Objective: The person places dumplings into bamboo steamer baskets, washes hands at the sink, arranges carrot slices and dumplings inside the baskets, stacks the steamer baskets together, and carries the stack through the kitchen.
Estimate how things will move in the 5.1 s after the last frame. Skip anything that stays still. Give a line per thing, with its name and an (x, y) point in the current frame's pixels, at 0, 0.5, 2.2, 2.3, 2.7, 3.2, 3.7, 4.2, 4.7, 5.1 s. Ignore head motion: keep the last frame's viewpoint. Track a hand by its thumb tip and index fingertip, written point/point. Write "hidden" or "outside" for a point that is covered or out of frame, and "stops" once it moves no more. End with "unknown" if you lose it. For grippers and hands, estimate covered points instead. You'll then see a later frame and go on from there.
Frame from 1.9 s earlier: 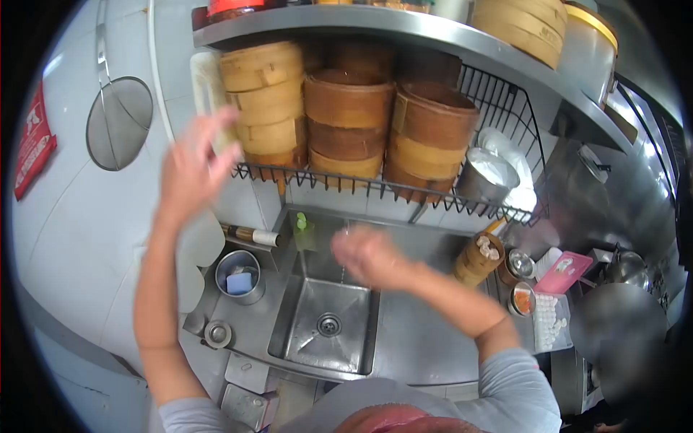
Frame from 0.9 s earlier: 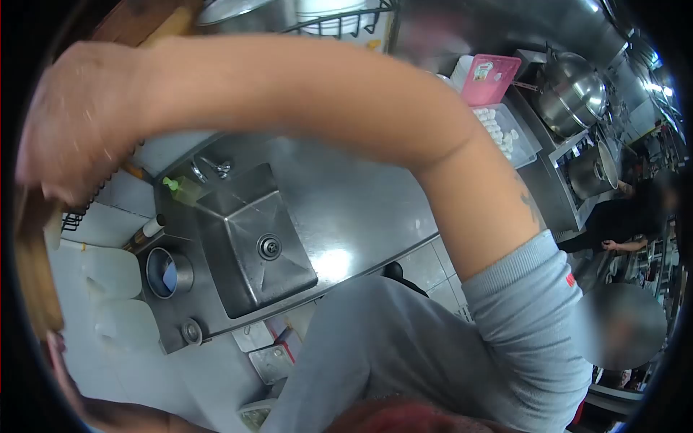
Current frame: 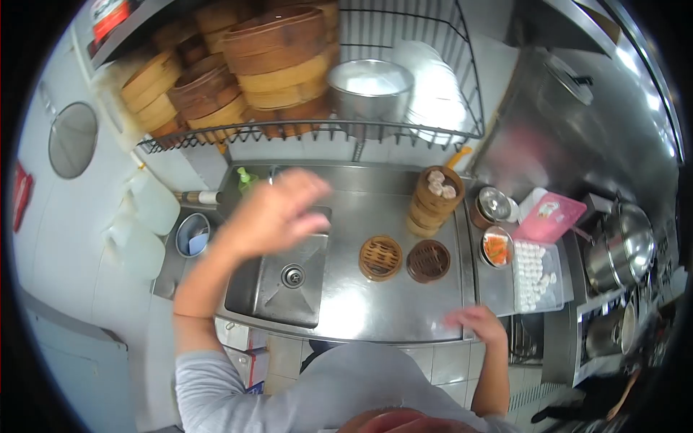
stack of perforated foil liners: hidden hidden hidden hidden hidden hidden hidden hidden (471, 279) (430, 288)
left hand: (318, 220)/(325, 192) (216, 56)/(218, 8) (384, 302)/(381, 295) (389, 305)/(387, 298) (398, 328)/(394, 319) (393, 340)/(389, 331) (403, 341)/(398, 331) (459, 305)/(456, 289) (468, 277)/(470, 271) (420, 291)/(420, 282)
right hand: (458, 318)/(449, 316) (419, 387)/(420, 388) (554, 64)/(560, 66) (556, 70)/(550, 63) (571, 81)/(569, 79) (570, 69)/(565, 64) (566, 59)/(564, 57) (610, 67)/(607, 71) (485, 272)/(484, 273) (454, 279)/(450, 279)

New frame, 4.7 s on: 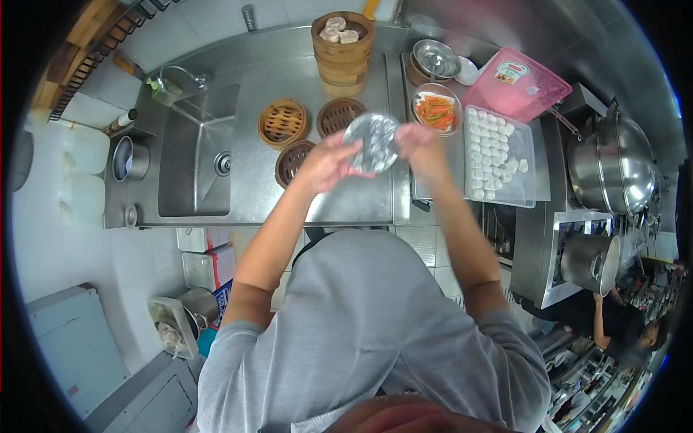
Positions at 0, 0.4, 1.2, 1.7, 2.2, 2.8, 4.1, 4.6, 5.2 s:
stack of perforated foil liners: (370, 143) (318, 156) (274, 168) (241, 176) (258, 169) (254, 171) hidden hidden hidden
perforated foil liner: hidden hidden (295, 160) (281, 122) stops
perforated foil liner: hidden hidden hidden hidden (276, 157) (295, 167) hidden (310, 170) (310, 170)
steel bowl of shredded vegetables: (435, 109) (435, 109) (435, 109) (435, 109) (435, 109) (435, 109) (435, 109) (437, 111) (463, 104)
left hand: (357, 139)/(369, 132) (301, 160)/(307, 148) (262, 170)/(267, 161) (235, 178)/(237, 169) (250, 172)/(254, 160) (245, 174)/(249, 161) (353, 145)/(360, 143) (409, 113)/(409, 113) (413, 127)/(410, 119)
right hand: (395, 134)/(395, 136) (350, 143)/(349, 143) (302, 151)/(303, 151) (283, 120)/(288, 120) (285, 148)/(288, 147) (298, 158)/(305, 157) (509, 57)/(512, 61) (466, 123)/(469, 122) (483, 120)/(478, 123)

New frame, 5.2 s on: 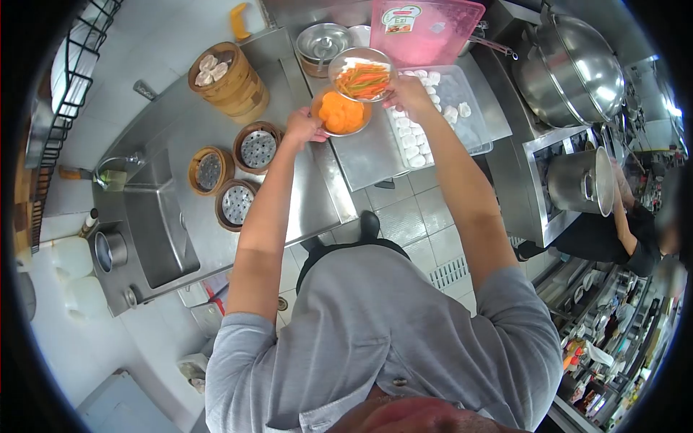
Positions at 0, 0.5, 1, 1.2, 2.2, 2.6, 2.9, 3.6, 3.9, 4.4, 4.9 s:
perforated foil liner: (209, 171) (209, 171) (209, 171) (210, 172) (238, 178) stops
steel bowl of shredded vegetables: (362, 76) (354, 92) stops
steel bowl of carrot slices: (341, 111) (308, 181) (302, 193) (305, 195) (363, 152) stops
carrot slice: hidden hidden hidden hidden hidden hidden hidden hidden (302, 167) (275, 164) (276, 160)
carrot slice: hidden hidden hidden hidden hidden hidden (379, 132) (320, 163) (241, 204) (248, 209) (256, 201)
left hand: (320, 122)/(318, 114) (290, 195)/(290, 186) (239, 183)/(237, 162) (240, 181)/(241, 167) (281, 190)/(276, 179) (285, 186)/(281, 175) (330, 167)/(327, 152) (312, 163)/(314, 159) (236, 204)/(236, 200) (239, 211)/(237, 207) unknown
right hand: (387, 83)/(384, 89) (367, 113)/(367, 116) (324, 194)/(334, 193) (327, 192)/(335, 196) (373, 158)/(384, 150) (370, 152)/(374, 138) (375, 142)/(379, 137) (352, 144)/(356, 141) (300, 168)/(303, 162) (274, 164)/(271, 158) (279, 165)/(279, 161)

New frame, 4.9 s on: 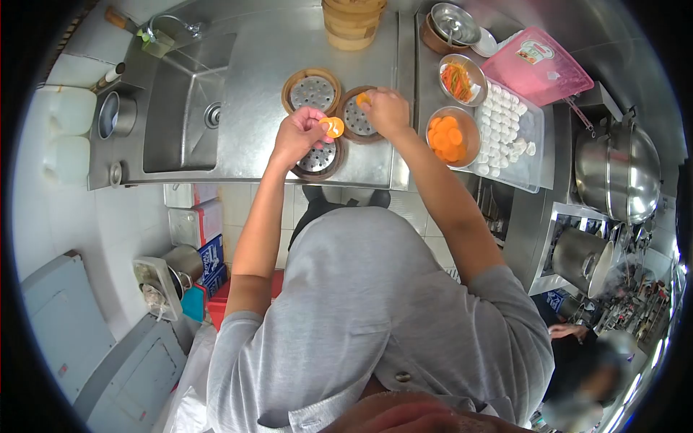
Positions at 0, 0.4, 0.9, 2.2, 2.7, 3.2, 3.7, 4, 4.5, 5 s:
carrot slice: (331, 126) (340, 123) (373, 119) hidden (376, 119) stops
carrot slice: hidden hidden (333, 119) hidden (353, 122) stops
carrot slice: hidden hidden hidden (371, 125) (308, 140) stops
carrot slice: hidden hidden hidden hidden (291, 155) (301, 157) stops
carrot slice: hidden hidden hidden hidden hidden hidden hidden hidden (438, 120) (306, 87)
carrot slice: hidden hidden hidden hidden hidden hidden hidden (309, 139) (305, 130) (292, 105)
right hand: (368, 104)/(370, 101) (351, 116)/(352, 117) (381, 116)/(384, 116) (377, 121)/(375, 117) (306, 138)/(304, 131) (325, 152)/(330, 150) (345, 139)/(349, 134) (443, 137)/(450, 134) (442, 121)/(444, 113) (308, 82)/(310, 77)

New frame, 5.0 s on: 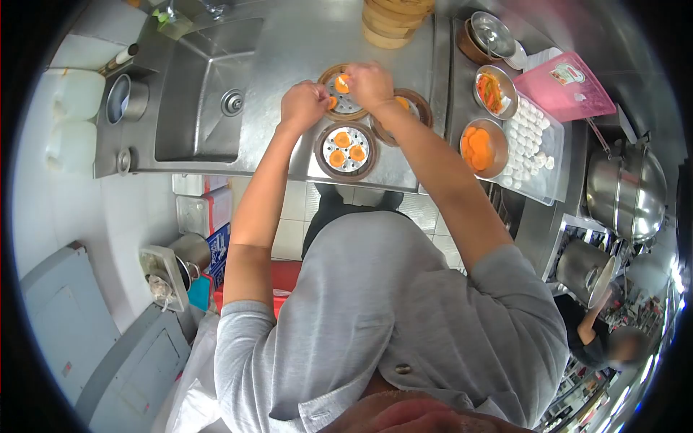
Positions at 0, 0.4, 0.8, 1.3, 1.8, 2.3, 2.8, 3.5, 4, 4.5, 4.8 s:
carrot slice: hidden hidden hidden (463, 138) (353, 94) (358, 100) hidden hidden hidden hidden hidden
white dumpling: hidden hidden hidden hidden hidden hidden hidden hidden hidden (426, 110) (385, 101)
white dumpling: hidden hidden hidden hidden hidden (552, 165) (552, 165) (547, 179) (546, 180) (503, 150) (417, 123)
left hand: (330, 101)/(325, 99) (340, 97)/(339, 91) (339, 94)/(343, 81) (444, 130)/(442, 123) (348, 94)/(346, 90) (359, 94)/(358, 86) (453, 129)/(455, 121) (545, 174)/(551, 160) (553, 163)/(553, 153) (430, 115)/(431, 95) (391, 114)/(393, 94)
right hand: (346, 79)/(349, 74) (455, 115)/(461, 113) (488, 147)/(492, 146) (473, 148)/(474, 142) (485, 211)/(486, 210) (408, 326)/(410, 324) (517, 235)/(526, 227) (547, 187)/(548, 180) (543, 186)/(548, 177) (497, 156)/(507, 141) (419, 131)/(422, 116)

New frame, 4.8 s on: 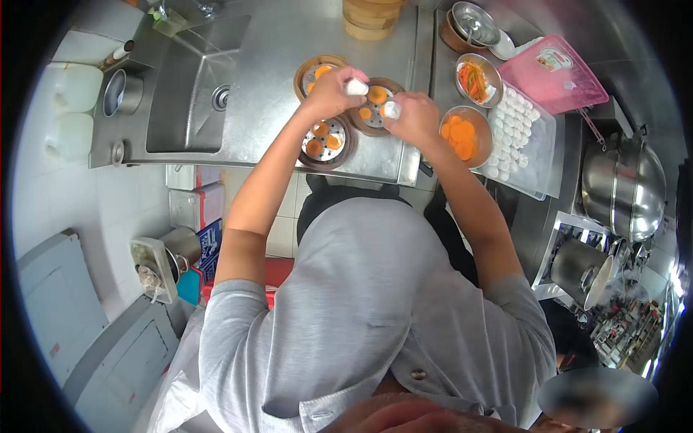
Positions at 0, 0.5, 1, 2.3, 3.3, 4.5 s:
white dumpling: (356, 88) (369, 91) (380, 94) stops
white dumpling: hidden hidden hidden (474, 126) (373, 113) (392, 113)
left hand: (363, 100)/(365, 80) (377, 100)/(386, 89) (371, 105)/(381, 90) (367, 116)/(362, 98) (361, 125)/(353, 101) (387, 119)/(379, 104)
right hand: (393, 117)/(397, 102) (397, 120)/(397, 110) (495, 138)/(506, 127) (474, 136)/(480, 116) (383, 115)/(373, 108) (515, 171)/(522, 162)

